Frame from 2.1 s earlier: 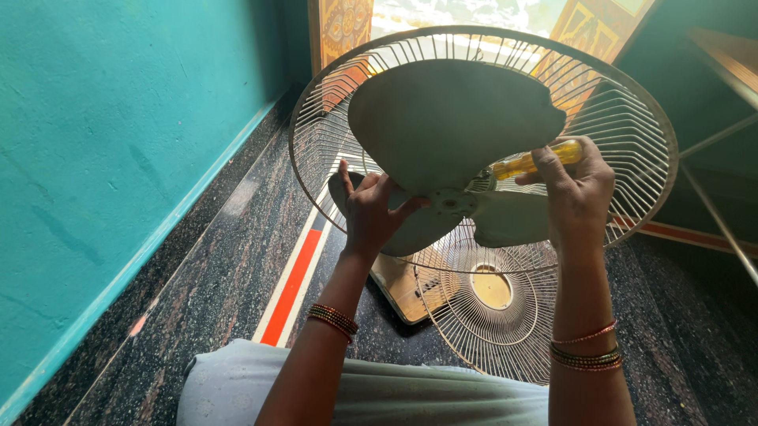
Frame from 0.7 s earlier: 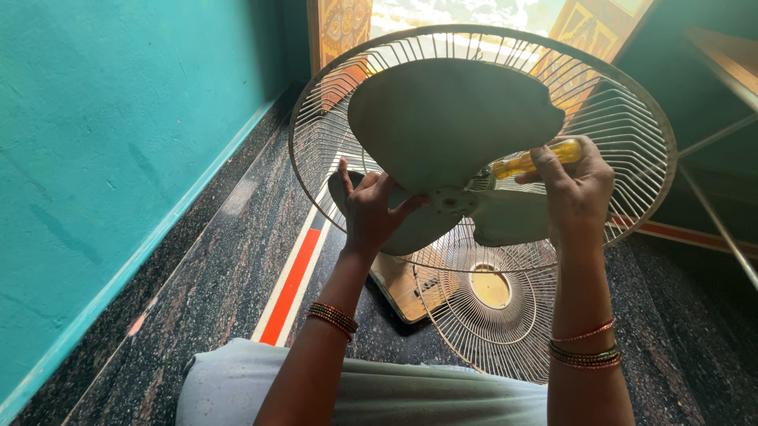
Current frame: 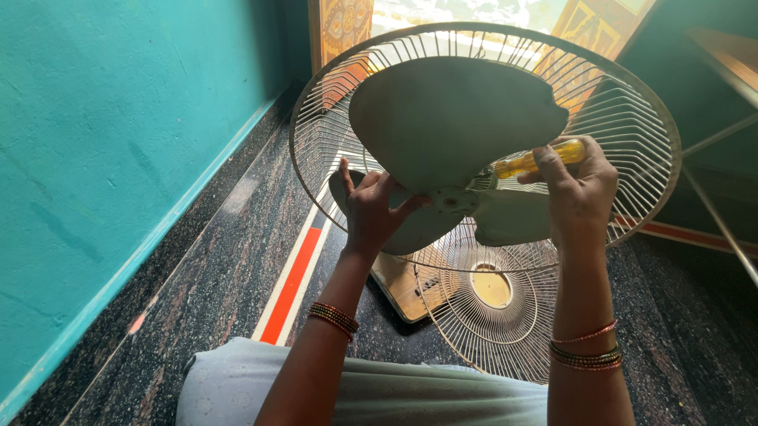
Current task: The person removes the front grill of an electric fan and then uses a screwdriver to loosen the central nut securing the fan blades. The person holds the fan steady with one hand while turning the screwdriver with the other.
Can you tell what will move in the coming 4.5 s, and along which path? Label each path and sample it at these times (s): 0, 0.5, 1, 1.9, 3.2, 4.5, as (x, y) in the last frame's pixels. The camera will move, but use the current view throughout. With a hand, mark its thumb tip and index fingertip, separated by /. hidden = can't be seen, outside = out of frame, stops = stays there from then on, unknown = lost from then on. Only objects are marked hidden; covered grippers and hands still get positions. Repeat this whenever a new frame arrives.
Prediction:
yellow-handled screwdriver: (521, 164) (521, 164) (522, 165) (521, 164) (513, 155) (516, 205)
left hand: (429, 200)/(408, 168) (430, 200)/(408, 168) (430, 200)/(408, 168) (430, 201)/(408, 169) (429, 202)/(406, 174) (428, 206)/(408, 188)
right hand: (542, 147)/(545, 143) (542, 148)/(545, 145) (541, 145)/(543, 143) (541, 147)/(544, 143) (529, 134)/(531, 130) (540, 193)/(547, 190)

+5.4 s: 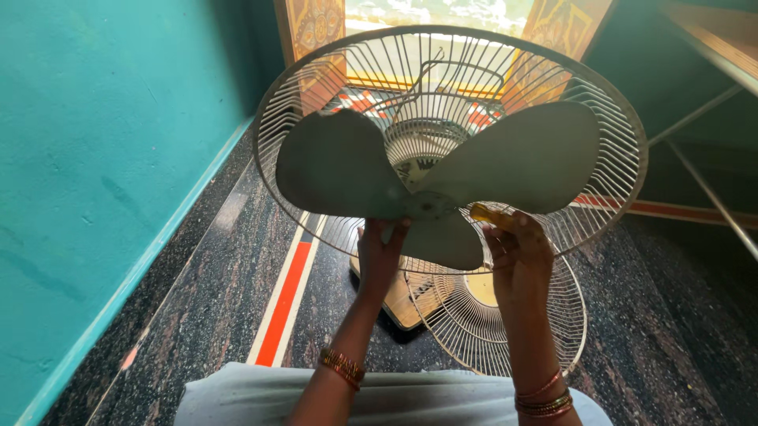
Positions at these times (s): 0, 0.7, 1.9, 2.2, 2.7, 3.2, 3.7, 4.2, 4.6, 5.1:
yellow-handled screwdriver: (489, 215) (489, 209) (494, 231) (492, 232) (490, 228) (481, 222) (479, 223) (493, 219) (488, 220) (478, 214)
left hand: (408, 222)/(388, 203) (439, 225)/(409, 188) (431, 197)/(410, 178) stops
right hand: (523, 221)/(516, 218) (518, 204)/(515, 202) (515, 234)/(511, 234) (503, 237)/(501, 237) (508, 239)/(502, 231) (485, 238)/(496, 217) (482, 237)/(493, 218) (498, 227)/(498, 212) (497, 229)/(497, 215) (485, 218)/(485, 204)

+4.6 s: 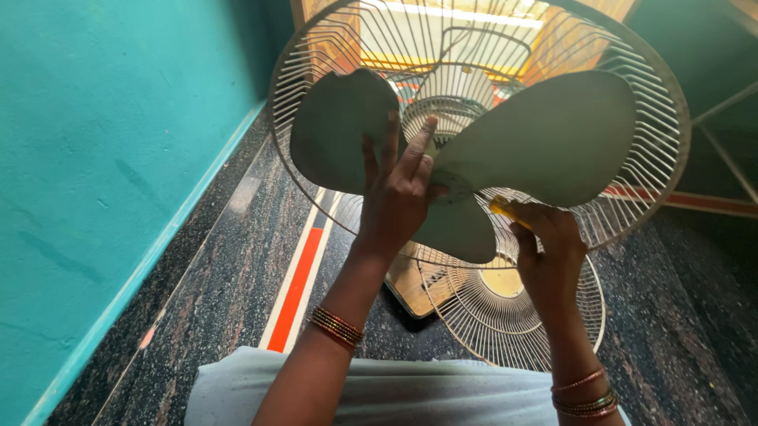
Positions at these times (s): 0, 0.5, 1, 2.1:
right hand: (514, 221)/(516, 206) (502, 209)/(503, 195) (527, 225)/(528, 211) (513, 220)/(515, 206)

